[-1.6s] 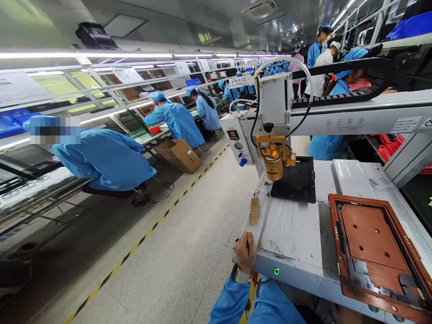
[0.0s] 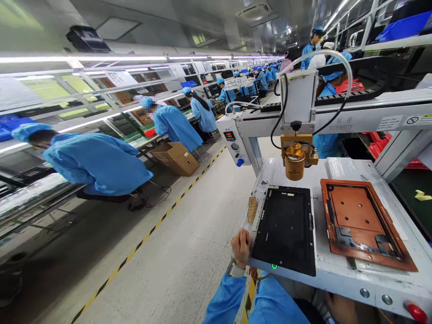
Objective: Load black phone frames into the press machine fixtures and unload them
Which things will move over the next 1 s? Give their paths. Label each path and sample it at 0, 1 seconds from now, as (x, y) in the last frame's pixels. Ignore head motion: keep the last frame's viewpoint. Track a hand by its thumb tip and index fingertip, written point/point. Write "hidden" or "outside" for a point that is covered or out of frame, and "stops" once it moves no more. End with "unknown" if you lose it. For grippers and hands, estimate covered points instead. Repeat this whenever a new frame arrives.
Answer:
left hand: (241, 230)/(246, 244) (321, 223)/(307, 221)

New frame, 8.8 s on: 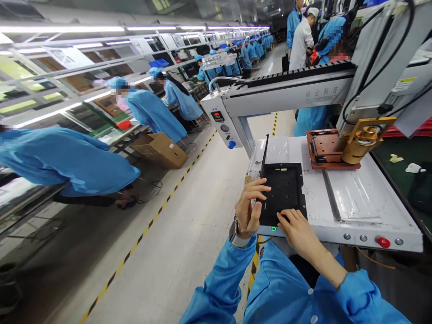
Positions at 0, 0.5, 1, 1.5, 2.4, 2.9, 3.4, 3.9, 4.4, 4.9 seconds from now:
black hinged fixture lid: (262, 171) (276, 196) (284, 192) stops
orange hinged fixture lid: (329, 149) (329, 149) (329, 149) (329, 149) (329, 149) (329, 149) (329, 149) (329, 149) (329, 149) (339, 190)
left hand: (258, 203)/(265, 202) (310, 226)/(311, 221) (428, 265)/(423, 264) outside outside outside outside outside outside (377, 184)/(376, 183)
right hand: (282, 224)/(277, 215) (365, 248)/(362, 231) outside outside outside outside outside outside unknown

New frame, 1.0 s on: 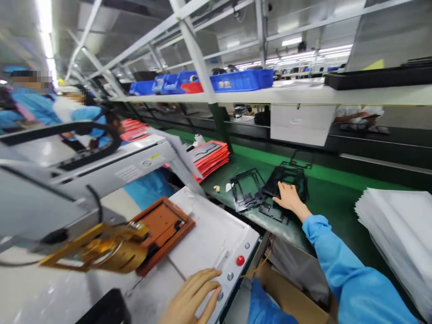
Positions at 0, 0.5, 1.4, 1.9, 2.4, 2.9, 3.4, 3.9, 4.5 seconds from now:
orange hinged fixture lid: (162, 232) (162, 232) (162, 232) (162, 232) (162, 232) (162, 232) (162, 232) (199, 246) (156, 242)
black plastic device frame: (247, 189) (250, 188) (252, 192) (254, 192) (258, 176) (255, 189) stops
bunch of black plastic frames: (286, 184) (289, 199) stops
left hand: (224, 282)/(228, 280) (264, 201)/(261, 194) (256, 213)/(256, 207) (259, 207)/(260, 202) (263, 194)/(266, 187) (299, 223)/(296, 215) (246, 221)/(246, 216) (204, 223)/(209, 219) (189, 248)/(183, 266)
right hand: (274, 199)/(279, 185) (283, 213)/(283, 204) (292, 199)/(292, 198) (289, 225)/(289, 215) (295, 218)/(289, 218) (295, 233)/(289, 229) unknown

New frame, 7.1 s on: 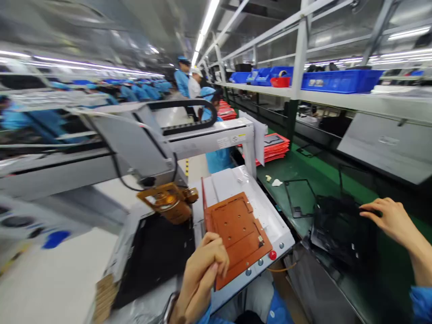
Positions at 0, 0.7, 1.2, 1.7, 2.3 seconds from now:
orange hinged fixture lid: (205, 214) (204, 217) (193, 211) (182, 226) (187, 227)
black plastic device frame: (358, 191) (397, 210) hidden hidden hidden
black plastic device frame: (337, 232) (335, 230) (330, 234) (277, 222) (239, 232)
left hand: (218, 252)/(218, 274) (213, 260)/(211, 285) (209, 263)/(208, 284) (190, 274)/(193, 291) (190, 272)/(194, 289)
right hand: (370, 212)/(370, 211) (335, 251)/(336, 247) (340, 249)/(337, 242) (280, 257)/(272, 253) (255, 268)/(238, 262)

